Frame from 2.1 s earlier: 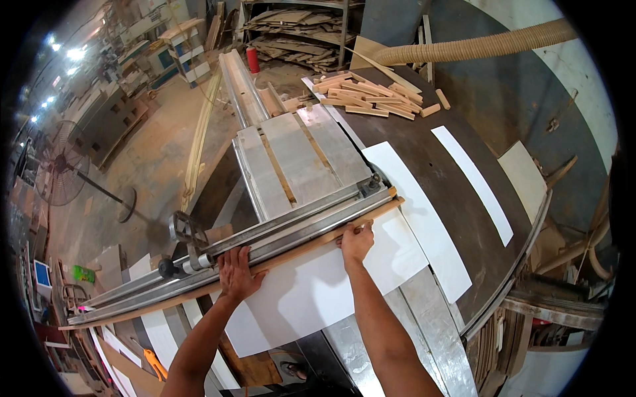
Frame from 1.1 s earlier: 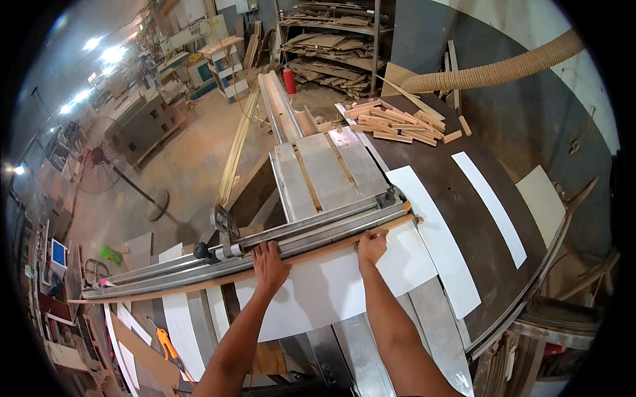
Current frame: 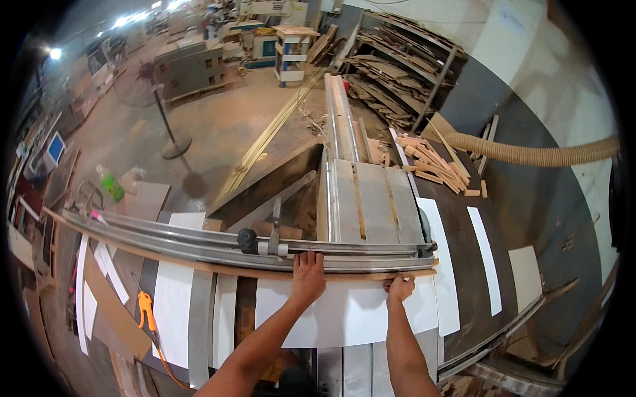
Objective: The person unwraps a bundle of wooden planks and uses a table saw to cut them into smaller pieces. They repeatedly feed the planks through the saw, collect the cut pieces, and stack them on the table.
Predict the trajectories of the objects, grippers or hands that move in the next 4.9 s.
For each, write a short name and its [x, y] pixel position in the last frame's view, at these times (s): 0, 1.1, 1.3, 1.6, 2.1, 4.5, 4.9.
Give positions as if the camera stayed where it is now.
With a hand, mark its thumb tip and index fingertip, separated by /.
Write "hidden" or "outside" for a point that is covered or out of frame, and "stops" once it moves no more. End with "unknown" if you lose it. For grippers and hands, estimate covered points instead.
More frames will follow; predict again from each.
long wooden strip: [283, 276] [233, 272] [203, 272] [179, 267] [153, 293] hidden hidden
left hand: [322, 276]/[321, 257] [322, 286]/[320, 259] [311, 307]/[305, 284] [224, 317]/[201, 312] [159, 289]/[165, 293] unknown
right hand: [400, 273]/[406, 273] [425, 271]/[420, 280] [431, 280]/[426, 287] [427, 295]/[426, 301] [454, 349]/[461, 347] unknown

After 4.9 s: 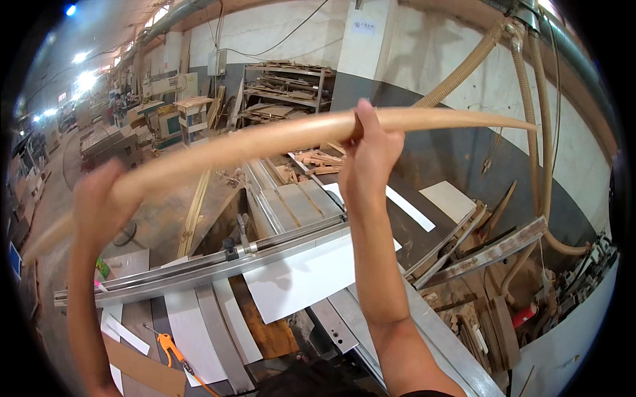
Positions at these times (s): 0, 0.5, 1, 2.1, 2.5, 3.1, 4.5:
long wooden strip: [283, 135] [296, 296] [342, 285] [371, 225] [366, 223] [365, 224] [352, 227]
metal flip stop with loop handle: [242, 232] [242, 232] [242, 232] [228, 226] [230, 256] [243, 258] [243, 258]
left hand: [134, 194]/[120, 182] [126, 359]/[115, 360] [188, 359]/[182, 357] [235, 227]/[219, 222] [244, 280]/[239, 278] [300, 269]/[295, 257] [292, 261]/[285, 243]
right hand: [365, 102]/[367, 110] [386, 229]/[389, 231] [363, 263]/[368, 264] [321, 253]/[328, 248] [305, 253]/[312, 249] [302, 260]/[306, 253] [372, 231]/[374, 220]

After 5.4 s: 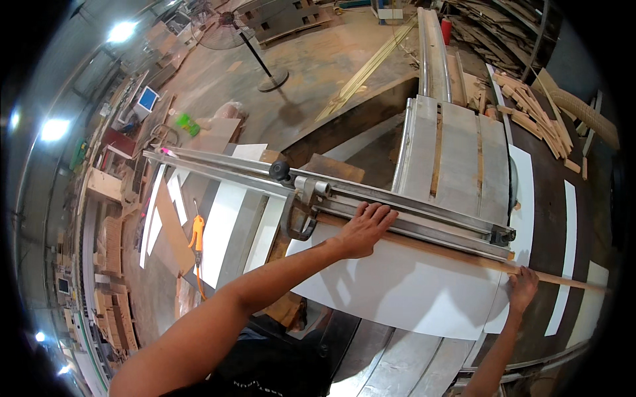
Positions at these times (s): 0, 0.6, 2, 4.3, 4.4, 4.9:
long wooden strip: [487, 262] [497, 266] [497, 266] [509, 257] stops
left hand: [374, 235]/[394, 212] [450, 263]/[455, 230] [456, 259]/[462, 228] [448, 252]/[454, 218] stops
right hand: [513, 280]/[523, 269] [509, 279]/[522, 270] [535, 283]/[542, 273] [531, 269]/[540, 258] stops

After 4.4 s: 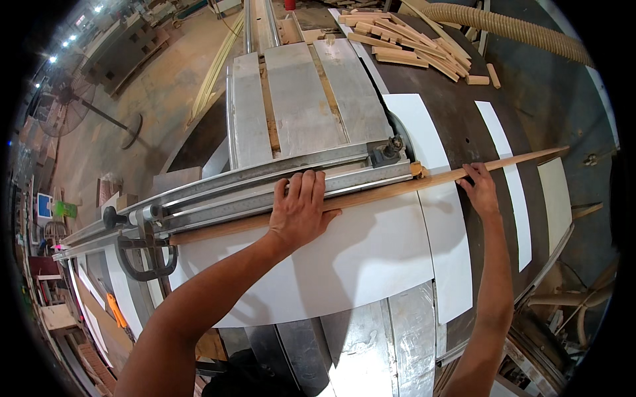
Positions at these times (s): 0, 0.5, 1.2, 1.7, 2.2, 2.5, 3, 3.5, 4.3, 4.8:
long wooden strip: [422, 183] [425, 181] [499, 169] [501, 203] [493, 231] [482, 250] [455, 290] [375, 221] [379, 206] [363, 210]
short wooden strip: hidden hidden [303, 210] [303, 212] [307, 207] [307, 201] [335, 270] [335, 301] [332, 311] [332, 311]
left hand: [336, 214]/[319, 172] [335, 214]/[319, 173] [337, 211]/[321, 172] [338, 211]/[322, 174] [329, 213]/[325, 174] [274, 243]/[280, 217] [288, 303]/[301, 282] [234, 308]/[221, 282] [259, 237]/[235, 202] [249, 238]/[233, 203]
right hand: [461, 182]/[466, 166] [461, 181]/[466, 165] [465, 188]/[471, 170] [465, 253]/[471, 230] [413, 310]/[421, 289] [380, 333]/[388, 310] [364, 352]/[373, 334] [252, 264]/[262, 244] [462, 200]/[467, 185] [457, 199]/[460, 180]

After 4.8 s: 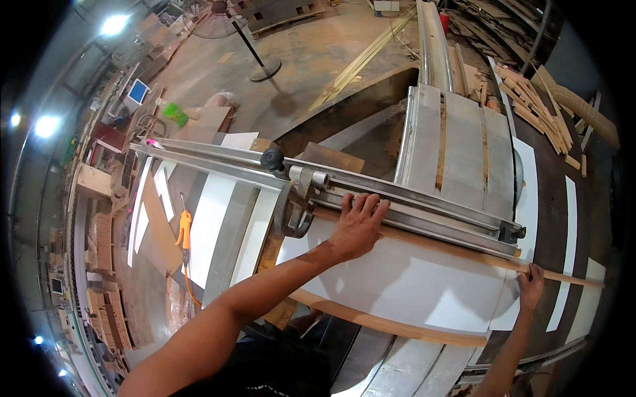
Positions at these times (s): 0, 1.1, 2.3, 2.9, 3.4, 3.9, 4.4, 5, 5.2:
long wooden strip: [467, 255] [490, 255] [491, 251] [489, 249] [560, 269] [554, 286] [554, 292] [514, 343] [503, 353]
short wooden strip: hidden hidden hidden hidden [418, 230] [418, 230] [418, 231] [417, 236] [406, 271]
sliding saw table with metal fence: [452, 210] [449, 206] [449, 200] [448, 199] [447, 195] [451, 199] [451, 202] [448, 209] [448, 209]
left hand: [378, 236]/[387, 203] [466, 258]/[471, 224] [466, 254]/[471, 219] [466, 254]/[472, 220] [465, 251]/[471, 217] [466, 251]/[476, 220] [466, 253]/[477, 220] [418, 278]/[428, 240] [393, 319]/[412, 274]
right hand: [522, 278]/[532, 265] [521, 272]/[532, 261] [530, 268]/[541, 259] [530, 267]/[541, 257] [531, 265]/[541, 256] [523, 299]/[537, 284] [516, 317]/[526, 299] [446, 374]/[463, 358] [434, 381]/[454, 366]

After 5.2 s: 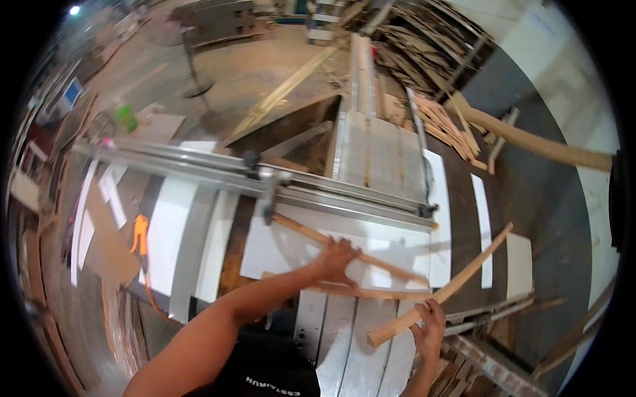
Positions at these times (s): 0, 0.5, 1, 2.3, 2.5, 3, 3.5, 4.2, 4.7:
long wooden strip: [452, 286] [407, 241] [398, 230] [399, 233] [402, 231] [411, 233] [393, 236] [398, 225] [403, 224]
short wooden strip: [350, 252] [342, 291] [340, 298] stops
tiny wood offcut: [448, 200] [448, 200] [448, 200] [448, 200] [448, 200] [465, 205] hidden hidden hidden
left hand: [353, 287]/[358, 249] [331, 302]/[338, 287] [338, 232]/[342, 200] [389, 236]/[390, 208] [388, 237]/[387, 210] [389, 237]/[389, 210] [391, 237]/[391, 211] [387, 228]/[385, 201] [385, 226]/[384, 198]
right hand: [407, 326]/[418, 307] [337, 253]/[347, 240] [398, 257]/[409, 245] [435, 247]/[444, 237] [435, 248]/[443, 237] [450, 223]/[451, 220] [453, 250]/[459, 240] [450, 237]/[457, 228] [449, 235]/[456, 226]

